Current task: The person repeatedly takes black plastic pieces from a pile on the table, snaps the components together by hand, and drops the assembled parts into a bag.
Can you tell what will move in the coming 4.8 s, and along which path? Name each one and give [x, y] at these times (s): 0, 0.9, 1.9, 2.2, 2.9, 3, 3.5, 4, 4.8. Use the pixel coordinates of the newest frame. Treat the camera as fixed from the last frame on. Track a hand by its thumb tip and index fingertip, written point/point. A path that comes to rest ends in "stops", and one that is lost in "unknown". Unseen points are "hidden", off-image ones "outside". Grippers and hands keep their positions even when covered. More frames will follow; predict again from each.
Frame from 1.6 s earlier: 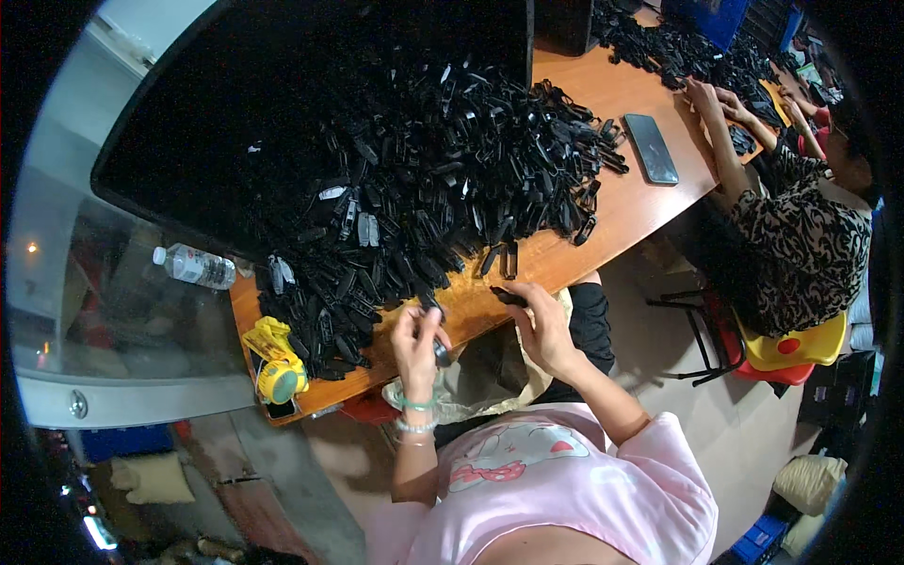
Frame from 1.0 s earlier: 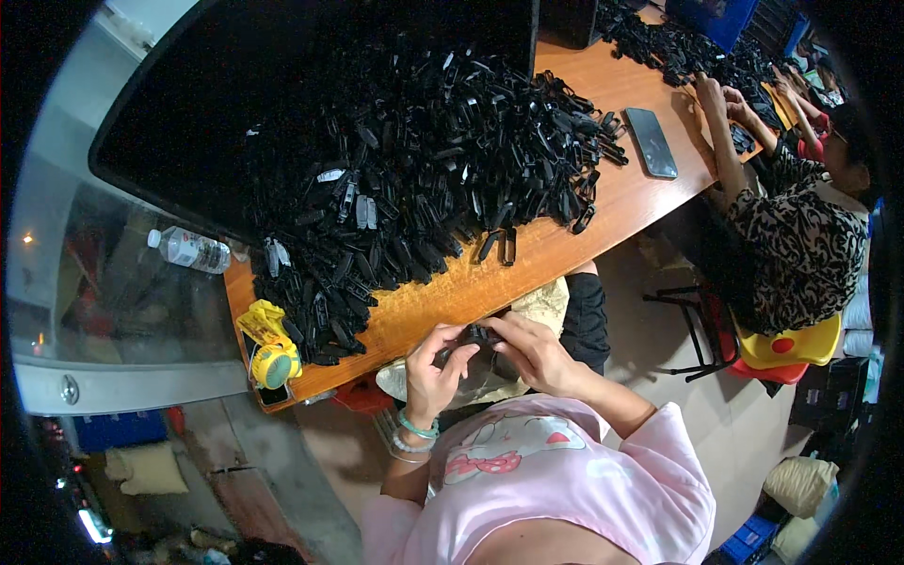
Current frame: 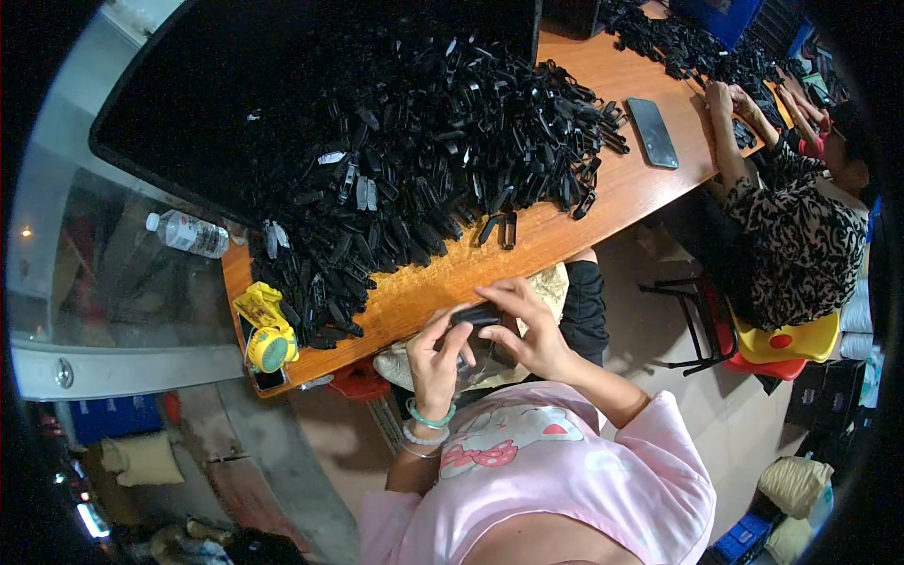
black plastic clip frame: [507, 230] [515, 230] [493, 297] [491, 303] [444, 295] hidden hidden hidden hidden
black plastic clip cover: hidden hidden [476, 302] [476, 303] [438, 290] [419, 298] hidden hidden hidden
black plastic clip frame: [487, 230] [487, 230] [487, 230] [487, 230] [487, 230] [487, 230] [499, 259] [491, 273] [469, 298]
black plastic clip cover: hidden hidden hidden hidden hidden hidden [452, 248] [453, 279] [461, 300]
left hand: [467, 321]/[470, 307] [427, 226]/[415, 231] [481, 307]/[469, 299] [481, 303]/[469, 297] [410, 271]/[435, 276] [401, 254]/[423, 268] [448, 249]/[443, 237] [459, 281]/[448, 262] [473, 296]/[469, 292]
right hand: [485, 326]/[480, 293] [511, 236]/[519, 230] [499, 310]/[494, 281] [500, 314]/[493, 287] [478, 278]/[480, 261] [491, 260]/[480, 234] [499, 261]/[499, 251] [490, 277]/[485, 254] [483, 311]/[474, 282]

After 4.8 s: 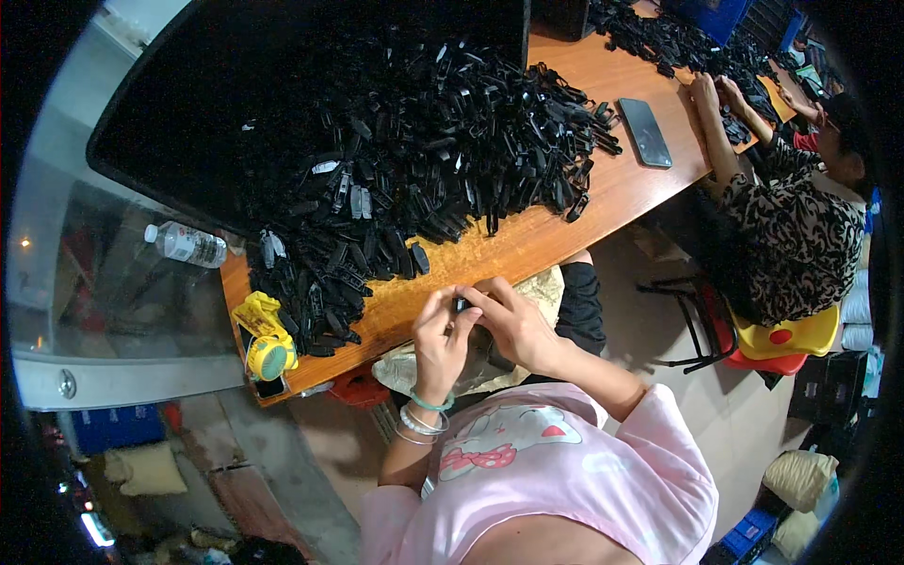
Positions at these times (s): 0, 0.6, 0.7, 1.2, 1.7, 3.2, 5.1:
black plastic clip cover: [458, 304] [420, 315] hidden hidden hidden hidden hidden
black plastic clip cover: [420, 258] [420, 258] [418, 256] [434, 268] [468, 291] hidden hidden
black plastic clip frame: [492, 223] [492, 223] [490, 223] [489, 249] [487, 279] hidden hidden
left hand: [470, 300]/[466, 296] [414, 272]/[419, 284] [420, 255]/[412, 261] [444, 266]/[432, 269] [470, 298]/[463, 285] [480, 334]/[470, 326] [461, 320]/[456, 304]
right hand: [480, 314]/[470, 286] [487, 257]/[491, 242] [491, 233]/[496, 220] [497, 228]/[489, 209] [491, 287]/[487, 271] [489, 292]/[485, 278] [483, 321]/[468, 281]

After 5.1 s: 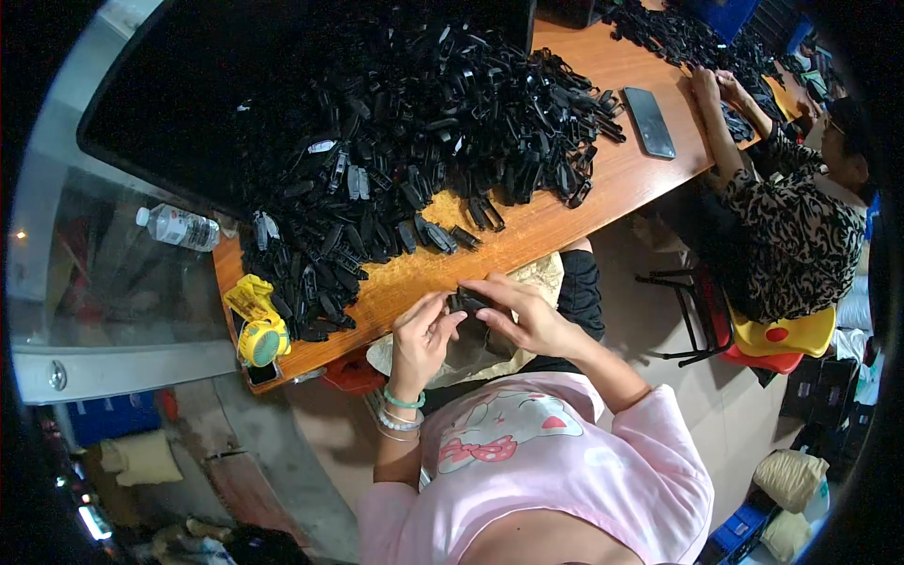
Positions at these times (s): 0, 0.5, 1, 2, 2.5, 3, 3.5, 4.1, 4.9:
black plastic clip cover: [456, 302] [460, 301] [471, 292] [475, 283] hidden hidden hidden hidden hidden
black plastic clip frame: [490, 215] [490, 215] [490, 215] [490, 215] [493, 219] [512, 249] [483, 276] [493, 277] [483, 307]
black plastic clip cover: hidden hidden hidden hidden hidden hidden [435, 261] [459, 295] [470, 308]
left hand: [458, 307]/[452, 291] [469, 303]/[456, 294] [467, 295]/[472, 276] [441, 270]/[464, 278] [442, 230]/[428, 237] [442, 244]/[426, 243] [441, 259]/[423, 254] [471, 301]/[464, 278] [474, 314]/[464, 303]
right hand: [480, 309]/[465, 267] [486, 315]/[472, 282] [477, 302]/[485, 284] [475, 294]/[471, 267] [493, 228]/[501, 216] [507, 253]/[512, 236] [487, 281]/[485, 264] [489, 286]/[482, 269] [490, 322]/[480, 290]

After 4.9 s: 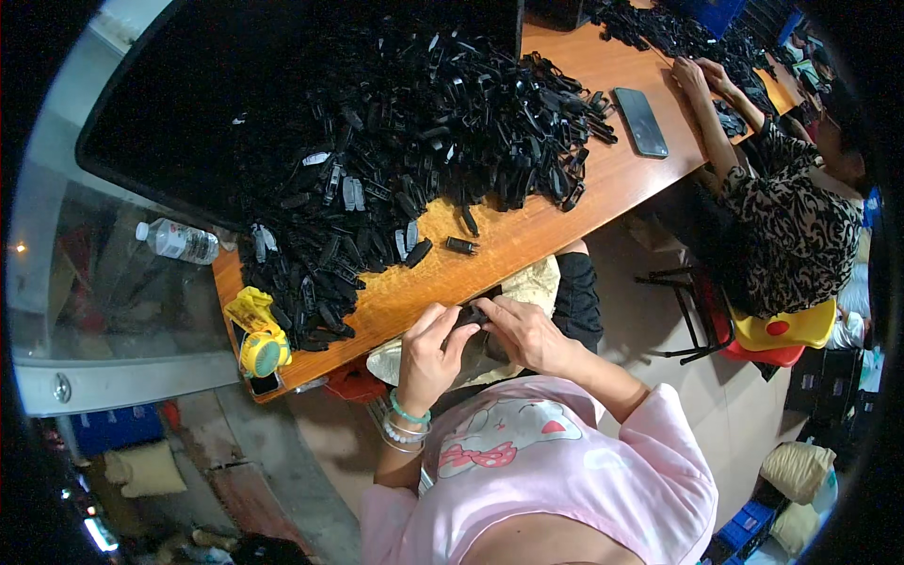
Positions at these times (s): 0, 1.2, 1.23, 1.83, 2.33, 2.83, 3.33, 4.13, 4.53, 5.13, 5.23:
black plastic clip cover: hidden hidden hidden hidden [466, 275] [457, 288] [470, 309] [451, 316] [429, 326] hidden hidden
black plastic clip frame: hidden hidden hidden hidden hidden [494, 246] [493, 288] [466, 318] hidden hidden hidden
black plastic clip frame: hidden hidden hidden hidden hidden hidden [473, 256] [473, 256] [473, 256] [483, 290] [476, 298]
left hand: [470, 321]/[461, 311] [469, 255]/[468, 241] [471, 258]/[471, 244] [475, 285]/[477, 272] [469, 275]/[467, 262] [466, 282]/[458, 269] [469, 316]/[463, 294] [454, 316]/[449, 299] [406, 300]/[431, 309] [443, 304]/[429, 290] [455, 315]/[442, 299]
right hand: [487, 328]/[476, 297] [436, 188]/[431, 160] [437, 191]/[432, 165] [443, 239]/[429, 221] [490, 191]/[486, 184] [491, 242]/[490, 225] [495, 291]/[486, 280] [468, 326]/[461, 300] [464, 297]/[466, 284] [486, 289]/[477, 260] [483, 298]/[469, 271]

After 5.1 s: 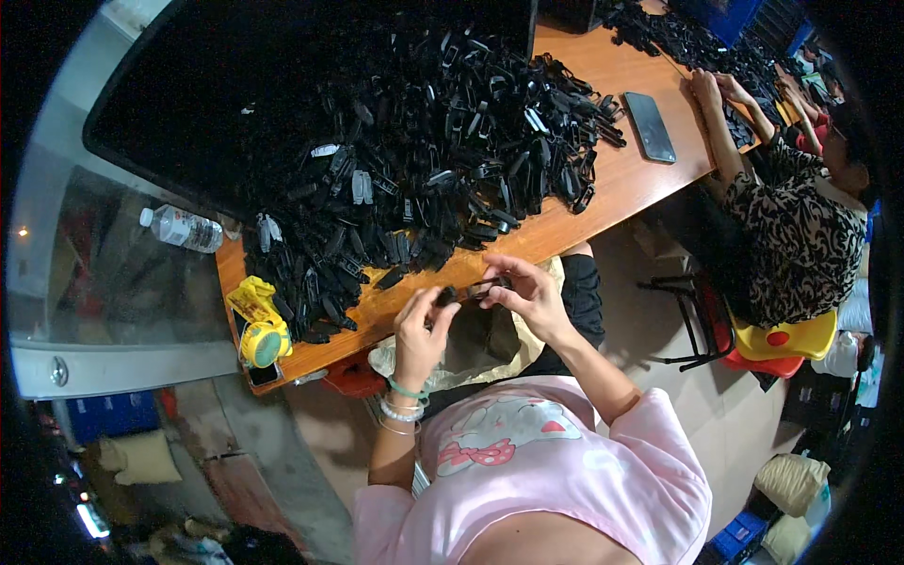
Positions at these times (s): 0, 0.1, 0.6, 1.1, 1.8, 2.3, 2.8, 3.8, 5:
black plastic clip frame: [489, 287] [482, 295] [474, 312] [466, 323] hidden hidden hidden hidden hidden
black plastic clip cover: [446, 297] [457, 305] [460, 314] [460, 317] hidden hidden hidden hidden hidden
black plastic clip cover: [391, 278] [391, 278] [391, 278] [391, 278] [395, 275] [426, 278] [463, 281] [466, 296] [475, 304]
black plastic clip frame: hidden hidden hidden hidden hidden hidden [492, 268] [479, 295] [486, 303]
left hand: [447, 300]/[434, 285] [459, 311]/[447, 294] [462, 319]/[449, 303] [447, 317]/[456, 306] [394, 276]/[382, 272] [463, 292]/[451, 275] [469, 285]/[466, 271] [475, 301]/[467, 286] [460, 312]/[461, 292]
right hand: [491, 286]/[483, 257] [488, 295]/[475, 268] [485, 324]/[468, 295] [467, 325]/[470, 305] [450, 240]/[450, 227] [461, 242]/[464, 233] [496, 274]/[486, 233] [485, 306]/[478, 279] [477, 313]/[477, 289]

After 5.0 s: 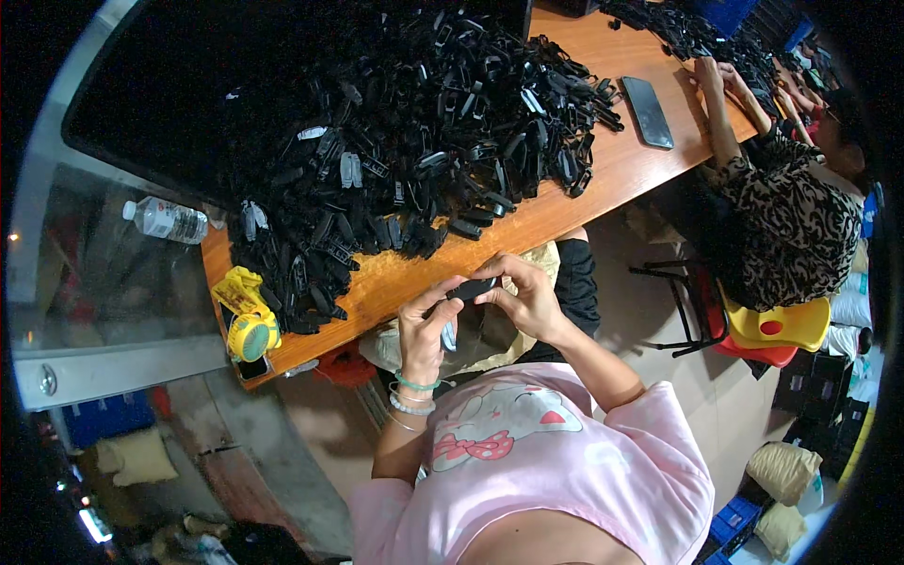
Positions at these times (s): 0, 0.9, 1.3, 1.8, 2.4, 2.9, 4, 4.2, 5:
black plastic clip cover: [470, 288] [465, 291] [472, 295] [477, 307] hidden hidden hidden hidden hidden
black plastic clip frame: [482, 287] [476, 291] [482, 295] [484, 313] hidden hidden hidden hidden hidden
black plastic clip cover: hidden hidden hidden hidden hidden [457, 245] [454, 283] [458, 285] [409, 291]
black plastic clip frame: hidden hidden hidden hidden hidden [465, 188] [473, 281] [473, 284] hidden
left hand: [455, 297]/[455, 276] [443, 282]/[451, 272] [450, 282]/[457, 273] [472, 316]/[463, 287] [470, 247]/[465, 248] [458, 239]/[452, 248] [457, 291]/[446, 275] [461, 289]/[450, 278] [401, 257]/[422, 270]
right hand: [473, 298]/[472, 272] [468, 312]/[457, 279] [472, 309]/[464, 280] [490, 307]/[485, 290] [471, 189]/[476, 181] [462, 165]/[462, 157] [479, 287]/[468, 264] [483, 293]/[473, 268] [451, 204]/[448, 187]

